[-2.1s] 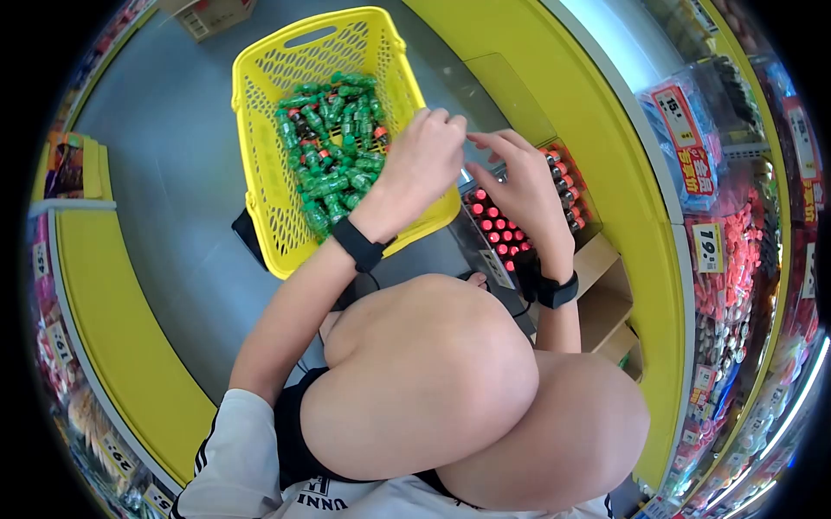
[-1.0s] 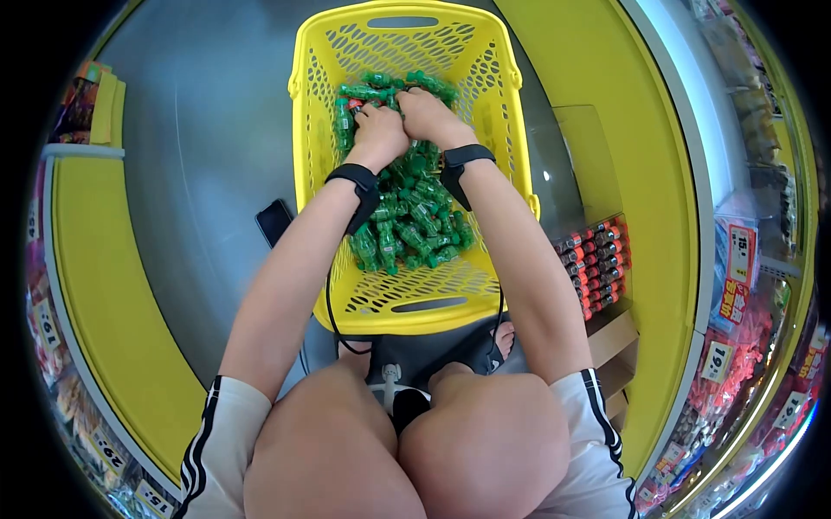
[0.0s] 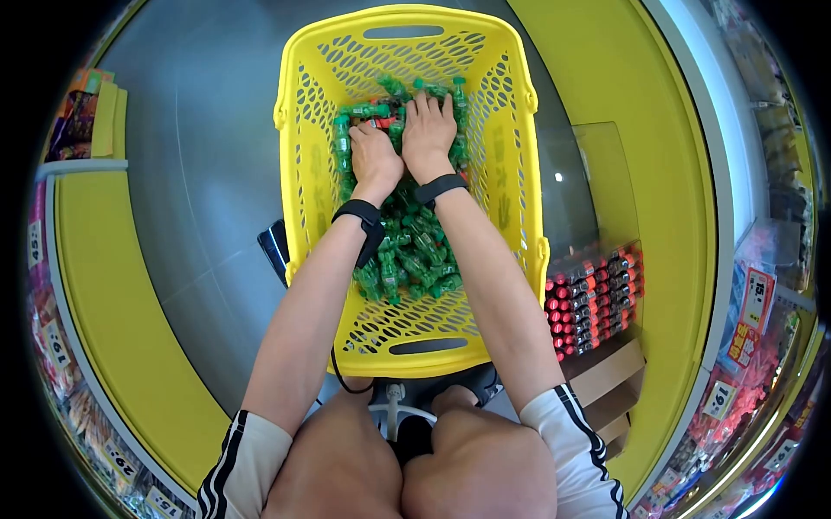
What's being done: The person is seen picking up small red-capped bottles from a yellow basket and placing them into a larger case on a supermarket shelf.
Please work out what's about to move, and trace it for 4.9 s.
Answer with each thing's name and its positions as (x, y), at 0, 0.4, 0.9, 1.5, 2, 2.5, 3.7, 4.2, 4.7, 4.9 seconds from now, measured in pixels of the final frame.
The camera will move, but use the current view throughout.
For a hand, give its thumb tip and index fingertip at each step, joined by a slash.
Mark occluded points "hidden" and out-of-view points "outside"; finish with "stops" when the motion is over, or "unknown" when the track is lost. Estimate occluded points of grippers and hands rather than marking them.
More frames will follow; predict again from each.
small dark bottle with red cap: hidden hidden hidden hidden hidden (418, 193) (418, 193) (432, 194) (444, 195) (472, 210)
small dark bottle with red cap: hidden hidden hidden hidden (419, 214) (424, 241) stops
left hand: (390, 150)/(363, 122) (407, 152)/(366, 123) (403, 162)/(375, 121) (422, 205)/(398, 151) (405, 227)/(416, 180) (404, 216)/(415, 180) (406, 210)/(405, 210) (421, 208)/(402, 173) (446, 216)/(435, 173) (480, 229)/(473, 179)
right hand: (410, 115)/(417, 100) (409, 128)/(416, 99) (406, 145)/(408, 119) (423, 195)/(426, 175) (457, 218)/(432, 182) (444, 223)/(439, 186) (430, 213)/(428, 176) (427, 195)/(429, 178) (446, 170)/(467, 158) (477, 177)/(496, 158)

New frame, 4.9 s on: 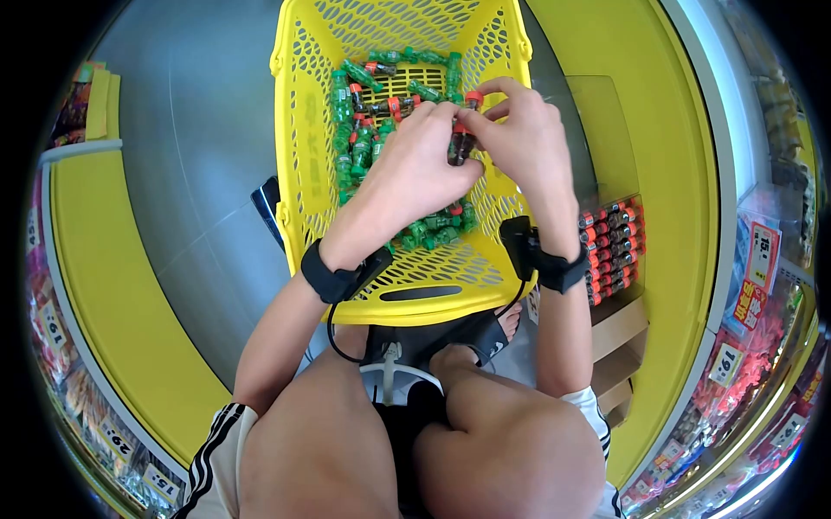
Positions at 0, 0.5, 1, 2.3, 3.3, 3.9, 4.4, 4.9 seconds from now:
small dark bottle with red cap: (462, 130) (607, 217) (644, 265) (634, 277) (624, 260) stops
left hand: (473, 159)/(465, 113) (584, 252)/(592, 196) (593, 293)/(626, 260) (600, 295)/(625, 279) (605, 297)/(619, 288) (568, 229)/(579, 223) (461, 165)/(467, 153) (417, 149)/(417, 147)
right hand: (469, 109)/(488, 95) (600, 203)/(607, 179) (625, 265)/(637, 248) (639, 268)/(649, 266) (643, 274)/(648, 269) (579, 262)/(589, 254) (488, 204)/(493, 199) (445, 173)/(442, 159)

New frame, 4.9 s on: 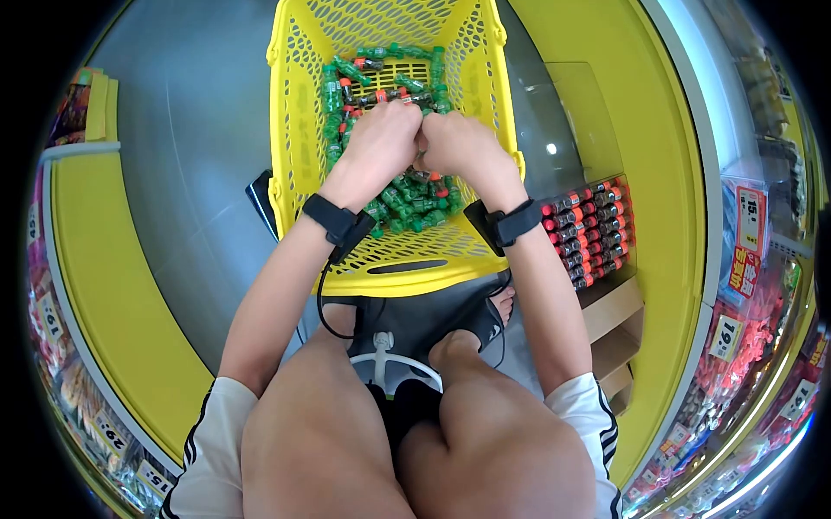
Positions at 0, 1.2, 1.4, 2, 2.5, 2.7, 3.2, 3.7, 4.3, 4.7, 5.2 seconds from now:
small dark bottle with red cap: hidden (411, 165) (418, 162) (475, 178) (542, 210) (560, 225) (592, 251) (610, 269) (616, 277) (616, 269) (615, 270)
left hand: (404, 133)/(404, 130) (393, 155)/(401, 150) (407, 147)/(413, 144) (455, 150)/(480, 145) (532, 187)/(550, 183) (554, 201)/(568, 190) (601, 245)/(617, 230) (609, 273)/(626, 253) (620, 297)/(625, 275) (606, 296)/(609, 278) (606, 295)/(612, 276)
right hand: (431, 154)/(428, 142) (428, 184)/(433, 155) (434, 183)/(441, 160) (489, 207)/(506, 200) (553, 242)/(558, 227) (564, 252)/(573, 229) (580, 265)/(601, 236) (609, 282)/(619, 263) (629, 267)/(637, 265) (628, 259)/(635, 254) (625, 263)/(634, 257)

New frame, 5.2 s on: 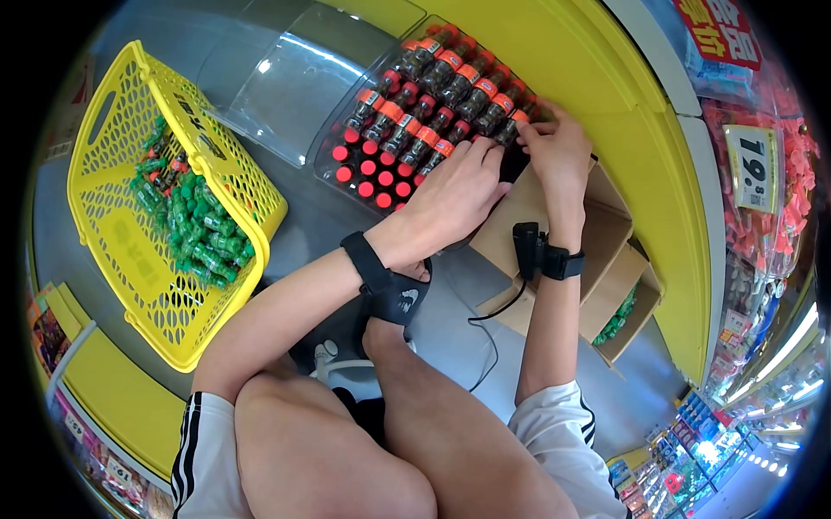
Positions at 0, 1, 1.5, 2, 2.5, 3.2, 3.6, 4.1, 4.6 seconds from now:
left hand: (505, 184)/(499, 151) (500, 188)/(500, 153) (493, 189)/(491, 167) (479, 192)/(480, 177) (421, 190)/(429, 167) (194, 228)/(190, 217) (143, 286)/(139, 273) (145, 263)/(144, 257) (160, 200)/(160, 189)
right hand: (523, 120)/(539, 103) (524, 113)/(522, 120) (539, 115)/(528, 124) (528, 125)/(521, 126) (453, 149)/(449, 135) (230, 241)/(219, 227) (165, 294)/(159, 286) (154, 247)/(150, 244) (163, 193)/(163, 181)

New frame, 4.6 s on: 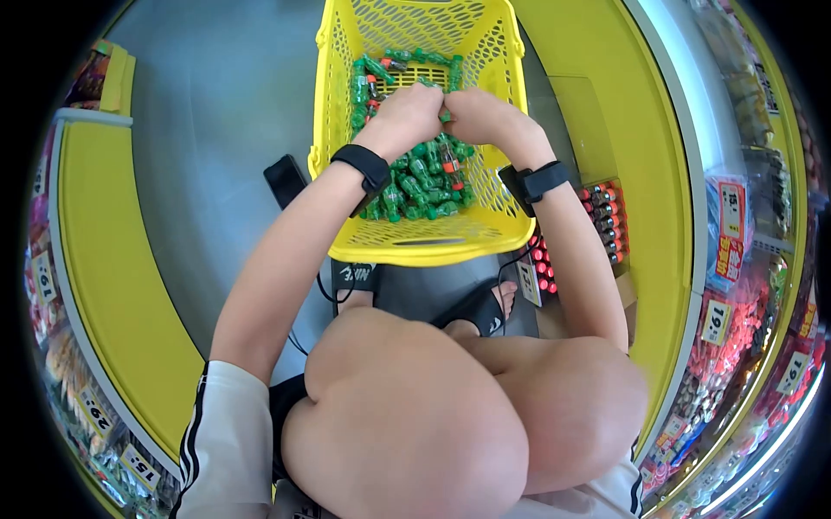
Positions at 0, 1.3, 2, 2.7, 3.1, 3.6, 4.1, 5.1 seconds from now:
small dark bottle with red cap: hidden (435, 114) (472, 119) (592, 204) (611, 228) (597, 248) (589, 224) (590, 222)
left hand: (433, 121)/(433, 113) (415, 115)/(422, 90) (465, 119)/(478, 101) (580, 194)/(594, 185) (602, 217)/(636, 195) (574, 248)/(601, 226) (559, 251)/(576, 213) (555, 246)/(574, 210)
right hand: (448, 123)/(442, 112) (446, 104)/(444, 99) (489, 126)/(492, 114) (589, 219)/(597, 196) (599, 232)/(610, 215) (583, 241)/(587, 232) (583, 211)/(588, 218) (589, 207)/(594, 214)

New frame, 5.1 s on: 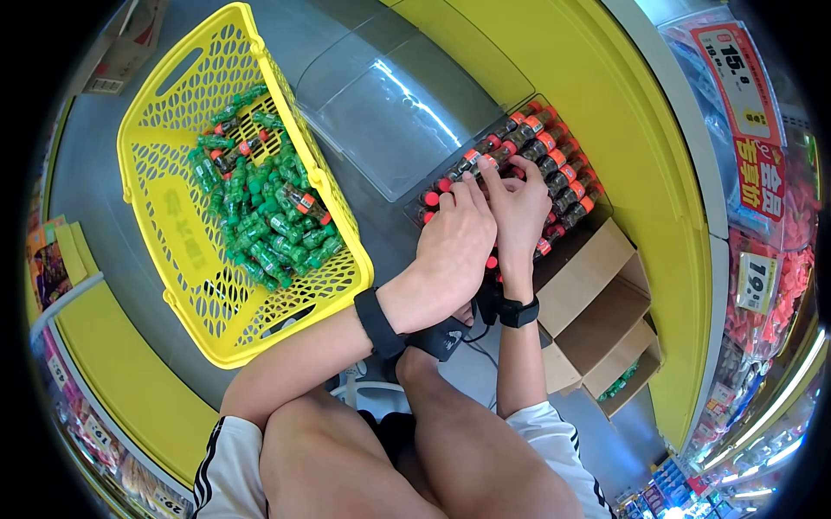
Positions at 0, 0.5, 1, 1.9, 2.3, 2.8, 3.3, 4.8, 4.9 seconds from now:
small dark bottle with red cap: (500, 179) (499, 178) (488, 158) hidden hidden hidden hidden hidden hidden
small dark bottle with red cap: (304, 202) (304, 202) (304, 202) hidden hidden (326, 211) (317, 216) (485, 189) (507, 189)
left hand: (458, 236)/(464, 175) (462, 240)/(466, 171) (458, 227)/(467, 191) (242, 238)/(240, 227) (270, 217)/(279, 202) (283, 212)/(286, 210) (274, 226)/(278, 207) (449, 233)/(491, 190) (478, 232)/(516, 193)
right hand: (486, 160)/(510, 159) (486, 159)/(511, 159) (486, 172)/(491, 170) (255, 239)/(257, 229) (295, 221)/(304, 215) (325, 228)/(331, 214) (318, 237)/(310, 233) (507, 178)/(507, 162) (527, 176)/(527, 166)

